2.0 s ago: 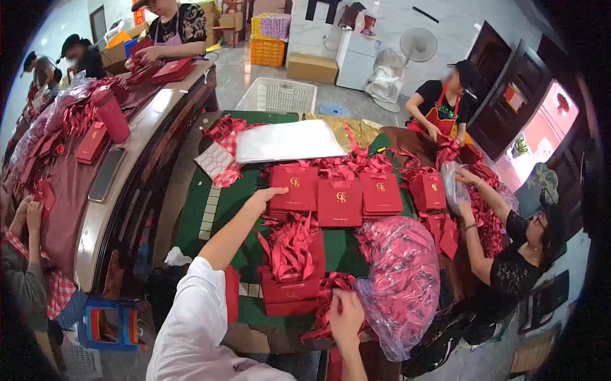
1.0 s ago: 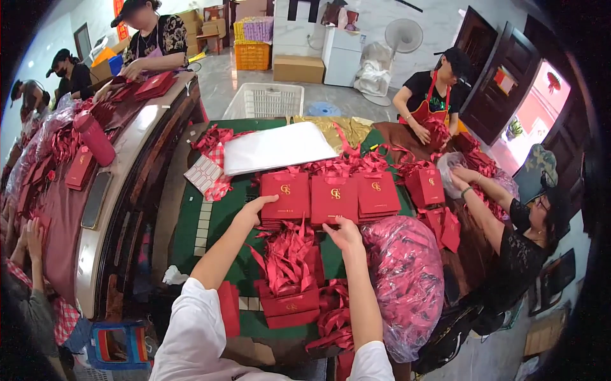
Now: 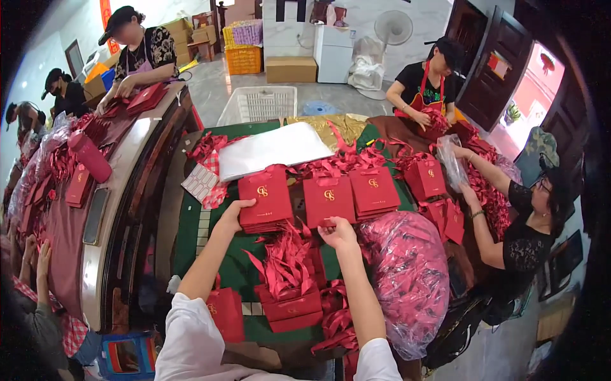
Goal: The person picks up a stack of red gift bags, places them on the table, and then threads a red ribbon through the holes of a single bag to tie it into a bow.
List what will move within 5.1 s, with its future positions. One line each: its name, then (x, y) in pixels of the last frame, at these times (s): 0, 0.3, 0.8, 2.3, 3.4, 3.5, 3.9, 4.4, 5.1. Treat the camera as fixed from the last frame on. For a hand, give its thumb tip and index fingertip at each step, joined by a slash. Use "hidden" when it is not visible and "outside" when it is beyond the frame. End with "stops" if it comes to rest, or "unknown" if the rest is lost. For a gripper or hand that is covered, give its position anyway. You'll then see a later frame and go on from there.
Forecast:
stack of red gift bags: (264, 199) (265, 200) (266, 195) (387, 142) (385, 154) (382, 151) (391, 155) stops
stack of red gift bags: (328, 201) (332, 197) (330, 197) (376, 197) (376, 197) (376, 197) (344, 202) (333, 207) (330, 196)
left hand: (255, 200)/(261, 199) (254, 200)/(260, 198) (253, 196)/(260, 195) (380, 137)/(378, 138) (377, 149)/(369, 149) (370, 144)/(361, 142) (325, 194)/(320, 172) (317, 232)/(308, 187) (318, 217)/(305, 185)
right hand: (331, 214)/(330, 214) (332, 213)/(331, 213) (332, 216)/(332, 216) (331, 300)/(333, 289) (316, 315)/(317, 309) (319, 313)/(315, 310) (324, 306)/(325, 302) (329, 301)/(330, 297) (327, 300)/(328, 295)

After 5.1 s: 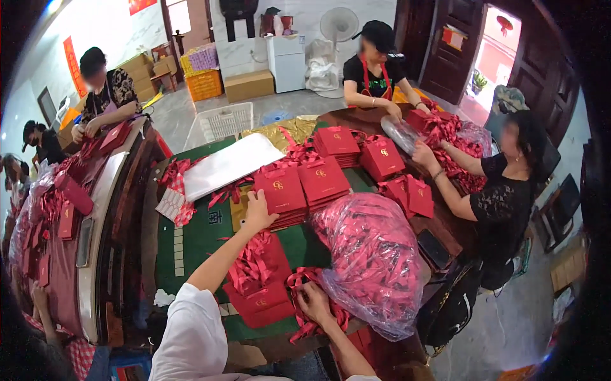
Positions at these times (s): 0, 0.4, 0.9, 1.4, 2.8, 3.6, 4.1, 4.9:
stack of red gift bags with loose ribbons: (258, 284) (258, 284) (258, 284) (258, 284) (269, 274) (259, 296) (264, 302) (277, 318)
left hand: (277, 217)/(260, 190) (277, 222)/(259, 190) (255, 237)/(257, 225) (254, 340)/(243, 325) (262, 277)/(256, 268) (241, 301)/(251, 294) (251, 320)/(261, 312) (271, 334)/(272, 319)
right hand: (300, 293)/(300, 288) (298, 296)/(301, 290) (302, 291)/(300, 286) (299, 300)/(301, 289) (282, 277)/(301, 259) (300, 327)/(302, 314) (287, 352)/(300, 331) (284, 337)/(305, 299)

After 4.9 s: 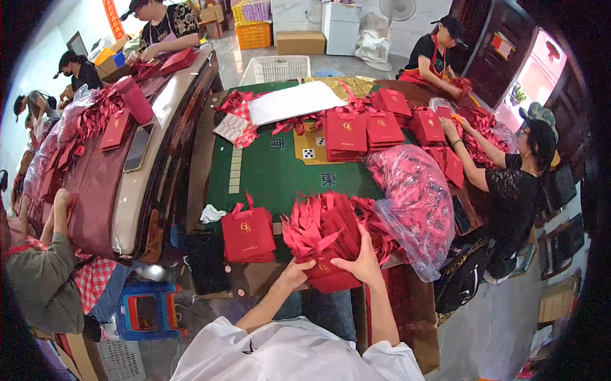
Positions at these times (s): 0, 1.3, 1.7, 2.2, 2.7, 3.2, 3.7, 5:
stack of red gift bags with loose ribbons: (327, 243) (316, 232) (310, 230) (315, 234) (318, 236) (324, 240) stops
left hand: (315, 261)/(317, 247) (282, 227)/(276, 220) (305, 202)/(308, 187) (308, 256)/(307, 203) (311, 258)/(305, 214) (308, 257)/(304, 220) (309, 258)/(302, 215) (304, 254)/(301, 218)
right hand: (335, 258)/(361, 223) (328, 246)/(342, 222) (323, 251)/(336, 229) (323, 254)/(339, 233) (323, 254)/(340, 235) (334, 271)/(358, 231) (335, 262)/(359, 236) (332, 282)/(364, 275)

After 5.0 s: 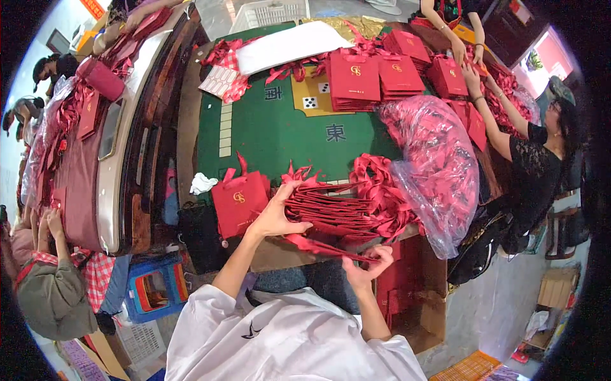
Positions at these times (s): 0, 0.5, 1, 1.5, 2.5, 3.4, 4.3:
left hand: (308, 225)/(303, 183) (307, 226)/(304, 183) (307, 220)/(304, 181) (308, 215)/(304, 180) (307, 236)/(309, 186) (306, 211)/(304, 184) (305, 210)/(307, 183)
right hand: (340, 257)/(375, 250) (340, 239)/(384, 230) (335, 247)/(370, 242) (334, 254)/(368, 247) (330, 235)/(374, 226) (318, 253)/(355, 244) (300, 278)/(327, 270)

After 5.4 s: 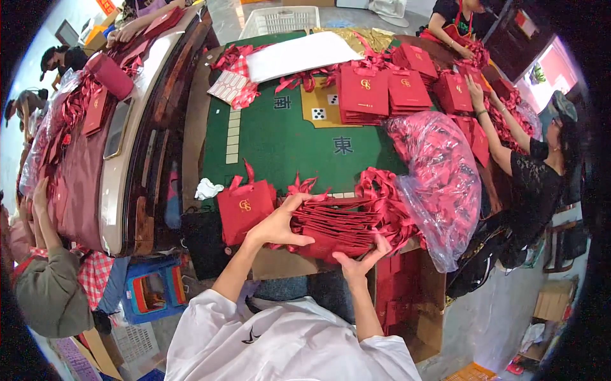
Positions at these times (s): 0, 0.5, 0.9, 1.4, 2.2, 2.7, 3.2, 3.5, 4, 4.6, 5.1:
left hand: (311, 243)/(316, 199) (313, 231)/(311, 191) (314, 214)/(312, 190) (315, 214)/(313, 188) (300, 259)/(308, 191) (308, 245)/(308, 193) (304, 243)/(305, 193) (305, 244)/(306, 194) (309, 244)/(308, 194) (303, 210)/(311, 196) (303, 211)/(310, 196)
right hand: (334, 249)/(376, 237) (337, 252)/(365, 243) (332, 261)/(353, 253) (324, 275)/(341, 267) (326, 252)/(348, 242) (360, 247)/(366, 239) (355, 247)/(357, 236) (386, 232)/(389, 228) (337, 251)/(362, 232) (337, 257)/(352, 252) (333, 261)/(348, 254)

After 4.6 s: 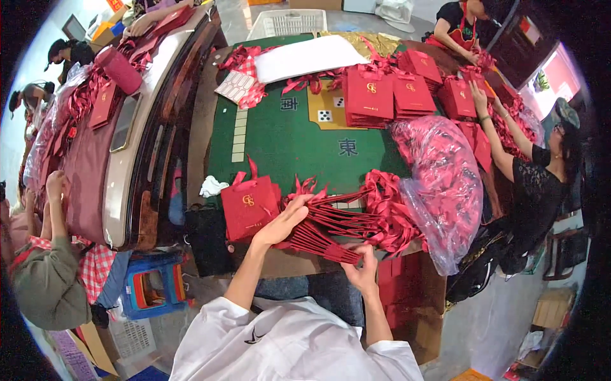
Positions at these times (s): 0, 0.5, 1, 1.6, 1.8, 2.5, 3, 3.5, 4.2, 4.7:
left hand: (307, 209)/(315, 196) (307, 210)/(314, 197) (307, 213)/(314, 197) (313, 232)/(315, 197) (319, 222)/(318, 199) (324, 214)/(318, 195) (322, 215)/(319, 197) (318, 207)/(317, 196) (317, 201)/(321, 193) (316, 215)/(314, 193)
right hand: (340, 257)/(354, 252) (336, 261)/(350, 254) (340, 253)/(353, 245) (342, 247)/(358, 234) (342, 250)/(354, 238) (354, 253)/(365, 241) (358, 245)/(375, 227) (359, 242)/(379, 223) (346, 258)/(363, 244) (347, 246)/(366, 232)

